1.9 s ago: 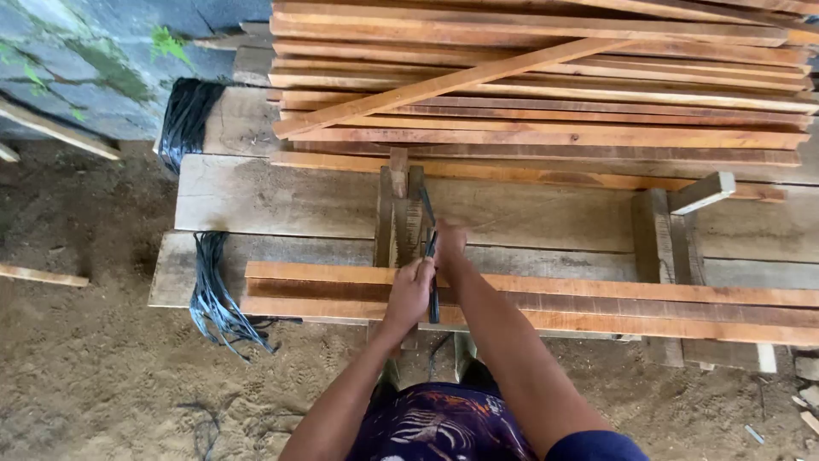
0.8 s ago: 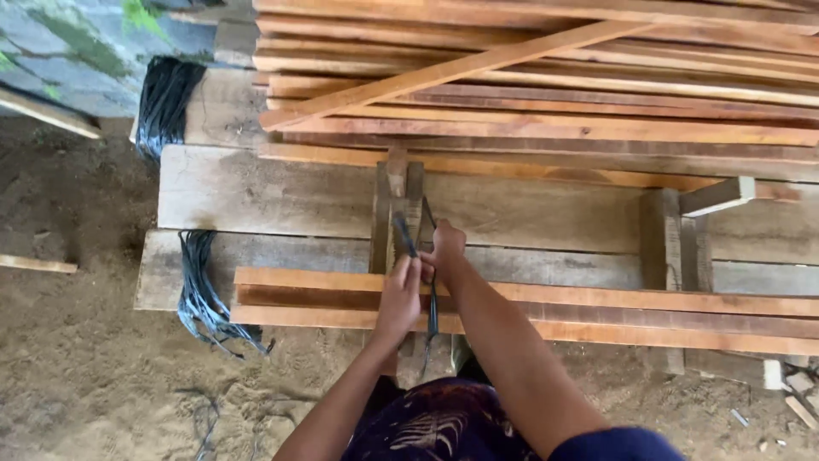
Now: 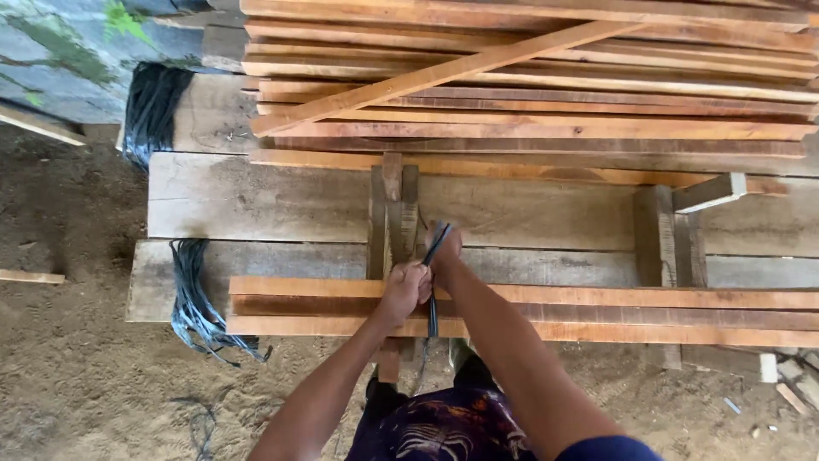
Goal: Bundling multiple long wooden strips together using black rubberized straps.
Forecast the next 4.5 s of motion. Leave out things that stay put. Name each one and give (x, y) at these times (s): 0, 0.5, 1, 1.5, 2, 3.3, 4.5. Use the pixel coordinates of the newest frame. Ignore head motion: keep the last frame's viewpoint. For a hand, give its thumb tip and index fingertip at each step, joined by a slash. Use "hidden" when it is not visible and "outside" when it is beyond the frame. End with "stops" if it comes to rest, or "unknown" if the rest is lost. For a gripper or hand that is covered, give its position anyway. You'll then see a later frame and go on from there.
bundle of long wooden strips: (535, 314) (525, 307) (535, 306) (531, 310) (528, 309) (562, 339) (562, 339)
black rubber strap: (431, 279) (438, 283) (432, 281) (438, 283) (443, 288) (415, 287) (437, 287)
left hand: (426, 264)/(417, 289) (433, 263)/(427, 281) (420, 267)/(418, 296) (418, 270)/(417, 298) (430, 279)/(424, 307) (417, 243)/(419, 261) (433, 286)/(430, 288)
right hand: (440, 239)/(437, 246) (432, 222)/(438, 238) (440, 222)/(448, 216) (441, 237)/(444, 229) (438, 229)/(444, 243) (431, 322)/(424, 289) (461, 299)/(440, 287)

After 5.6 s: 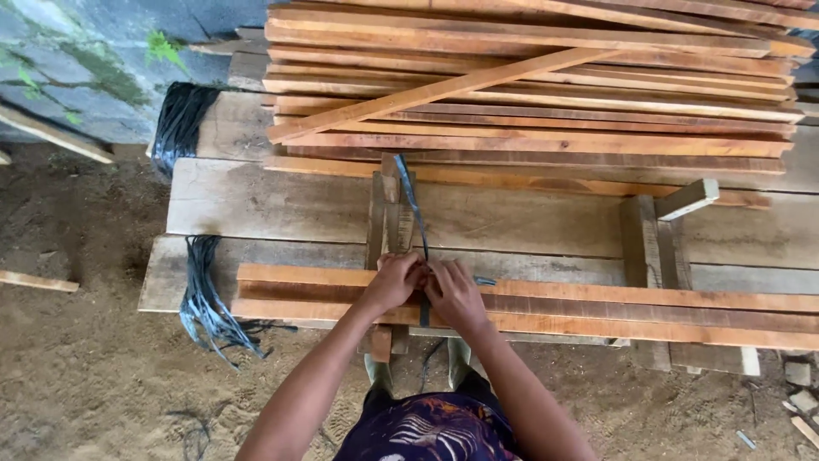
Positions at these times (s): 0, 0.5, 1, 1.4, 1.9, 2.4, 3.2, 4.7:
black rubber strap: (425, 266) (426, 274) (424, 283) (423, 281) (424, 282) (425, 277) (432, 278) (429, 272)
left hand: (425, 272)/(425, 269) (419, 272)/(423, 267) (418, 275)/(403, 265) (419, 272)/(399, 265) (421, 270)/(402, 262) (421, 271)/(406, 262) (428, 271)/(418, 270) (421, 275)/(417, 273)
right hand: (428, 276)/(427, 261) (424, 274)/(423, 261) (424, 275)/(423, 264) (426, 271)/(424, 266) (431, 274)/(429, 271) (429, 267)/(437, 266) (425, 263)/(432, 265) (436, 241)/(444, 258)

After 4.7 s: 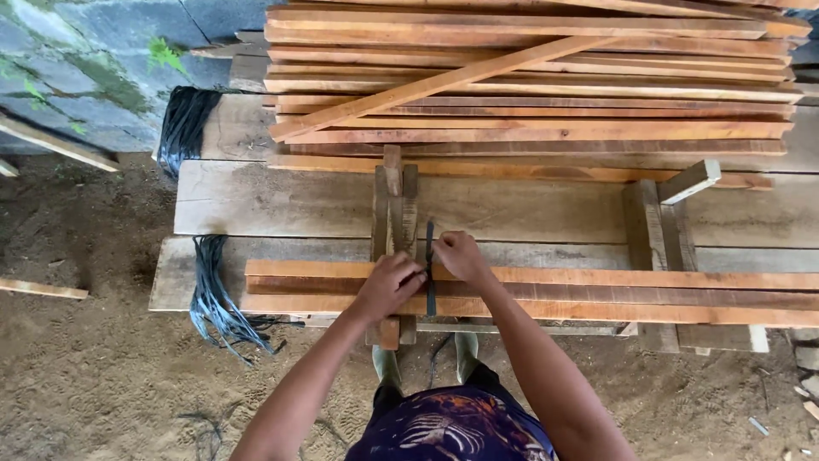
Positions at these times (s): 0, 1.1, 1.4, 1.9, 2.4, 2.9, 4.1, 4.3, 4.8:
bundle of long wooden strips: (544, 293) (544, 293) (544, 293) (544, 293) (545, 292) (553, 290) (511, 268) (507, 266) (495, 266)
left hand: (423, 275)/(420, 273) (410, 275)/(405, 293) (407, 276)/(404, 295) (392, 270)/(400, 258) (357, 319)/(343, 257) (356, 321)/(343, 257) (341, 317)/(338, 261) (326, 311)/(329, 274) (229, 271)/(219, 273)
right hand: (438, 240)/(446, 257) (429, 250)/(437, 253) (431, 249)/(439, 252) (451, 229)/(457, 226) (455, 267)/(472, 269) (459, 260)/(473, 268) (352, 262)/(405, 242) (363, 261)/(401, 249) (360, 265)/(393, 258)

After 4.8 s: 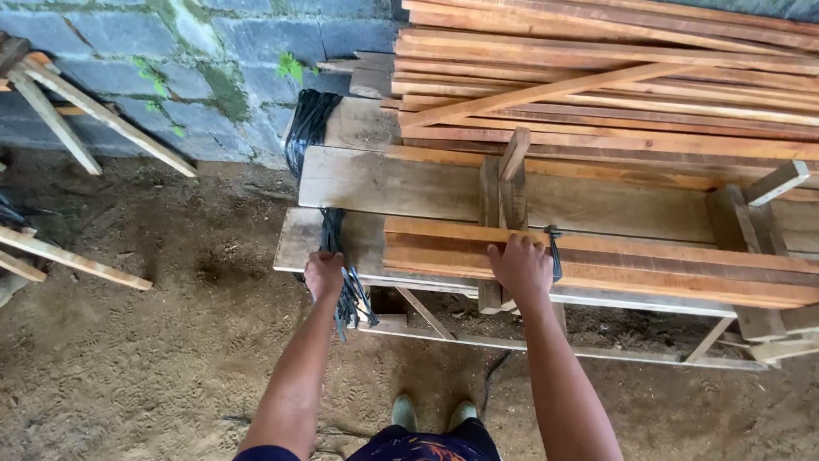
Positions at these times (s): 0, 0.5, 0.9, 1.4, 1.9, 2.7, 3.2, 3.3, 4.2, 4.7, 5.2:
bundle of long wooden strips: (614, 264) (617, 268) (629, 269) (679, 276) (679, 276) (679, 276) (651, 293) (655, 291) (686, 288) (706, 282) (732, 281)
black rubber strap: hidden (326, 248) (318, 245) (435, 230) (580, 262) (662, 260) (719, 259) (717, 256) (697, 250) (697, 245) (708, 273)
left hand: (341, 256)/(330, 258) (330, 248)/(327, 251) (313, 247)/(316, 250) (432, 229)/(433, 227) (551, 236)/(556, 232) (649, 248)/(650, 249) (674, 288)/(651, 252) (671, 293)/(649, 259) (709, 323)/(691, 267) (689, 310)/(682, 257) (679, 360)/(686, 350)
right hand: (491, 252)/(515, 250) (492, 252)/(516, 248) (491, 253)/(514, 249) (493, 266)/(491, 243) (615, 281)/(618, 294) (719, 278)/(711, 276) (730, 266)/(734, 269) (724, 271)/(726, 272) (713, 262)/(703, 258) (710, 253)/(703, 253) (696, 263)/(700, 279)

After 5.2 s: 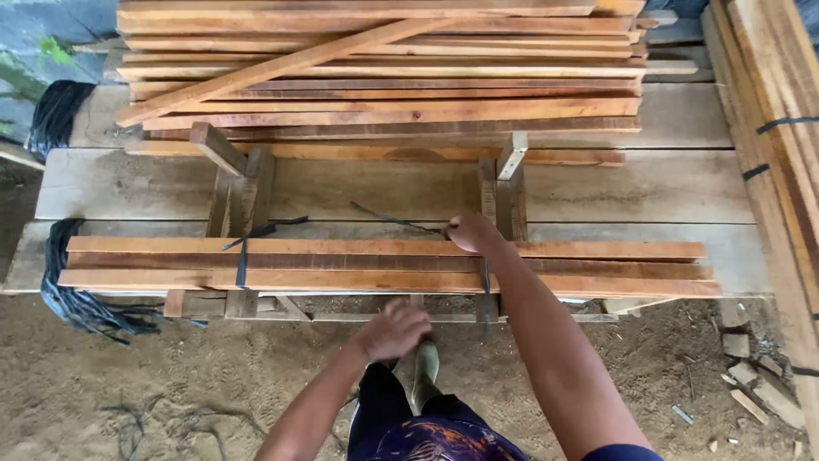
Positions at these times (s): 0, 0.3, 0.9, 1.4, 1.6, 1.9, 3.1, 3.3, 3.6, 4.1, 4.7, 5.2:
black rubber strap: (461, 236) (467, 241) (475, 257) (472, 256) (477, 259) (461, 270) (453, 233) (457, 231) (460, 231) (456, 231) (456, 219) (464, 218)
left hand: (419, 330)/(423, 319) (432, 306)/(433, 289) (451, 291)/(449, 282) (447, 311)/(463, 303) (447, 319)/(463, 309) (438, 317)/(459, 308) (444, 222)/(456, 212) (440, 209)/(451, 199) (441, 211)/(451, 205) (448, 202)/(447, 203) (450, 211)/(458, 199) (474, 229)/(464, 218)
right hand: (449, 227)/(455, 242) (451, 231)/(455, 227) (457, 217)/(460, 229) (464, 204)/(459, 204) (458, 203)/(454, 203) (459, 224)/(455, 224) (463, 209)/(462, 221) (460, 223)/(458, 225) (467, 208)/(466, 222) (480, 191)/(469, 193) (477, 211)/(467, 200) (474, 188)/(476, 209)

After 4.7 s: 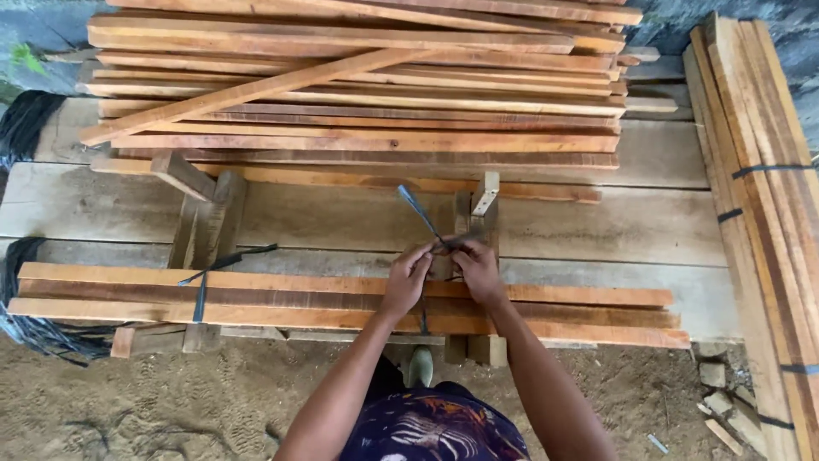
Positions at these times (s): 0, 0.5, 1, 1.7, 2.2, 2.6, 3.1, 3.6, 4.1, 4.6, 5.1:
black rubber strap: (431, 260) (438, 260) (434, 275) (431, 272) (436, 265) (436, 262) (437, 263) (440, 267) (438, 278) (442, 276) (434, 275)
left hand: (425, 251)/(434, 239) (449, 271)/(440, 257) (437, 259)/(437, 268) (445, 251)/(444, 251) (444, 248)/(438, 235) (436, 249)/(434, 250) (441, 253)/(441, 251) (431, 254)/(428, 254) (430, 269)/(425, 270) (437, 278)/(430, 297) (425, 272)/(424, 266)
right hand: (452, 253)/(442, 241) (448, 233)/(450, 254) (455, 261)/(449, 259) (453, 262)/(446, 252) (453, 265)/(447, 259) (457, 251)/(460, 255) (445, 252)/(446, 232) (449, 254)/(466, 263) (436, 271)/(474, 278) (444, 238)/(459, 251) (427, 260)/(431, 250)

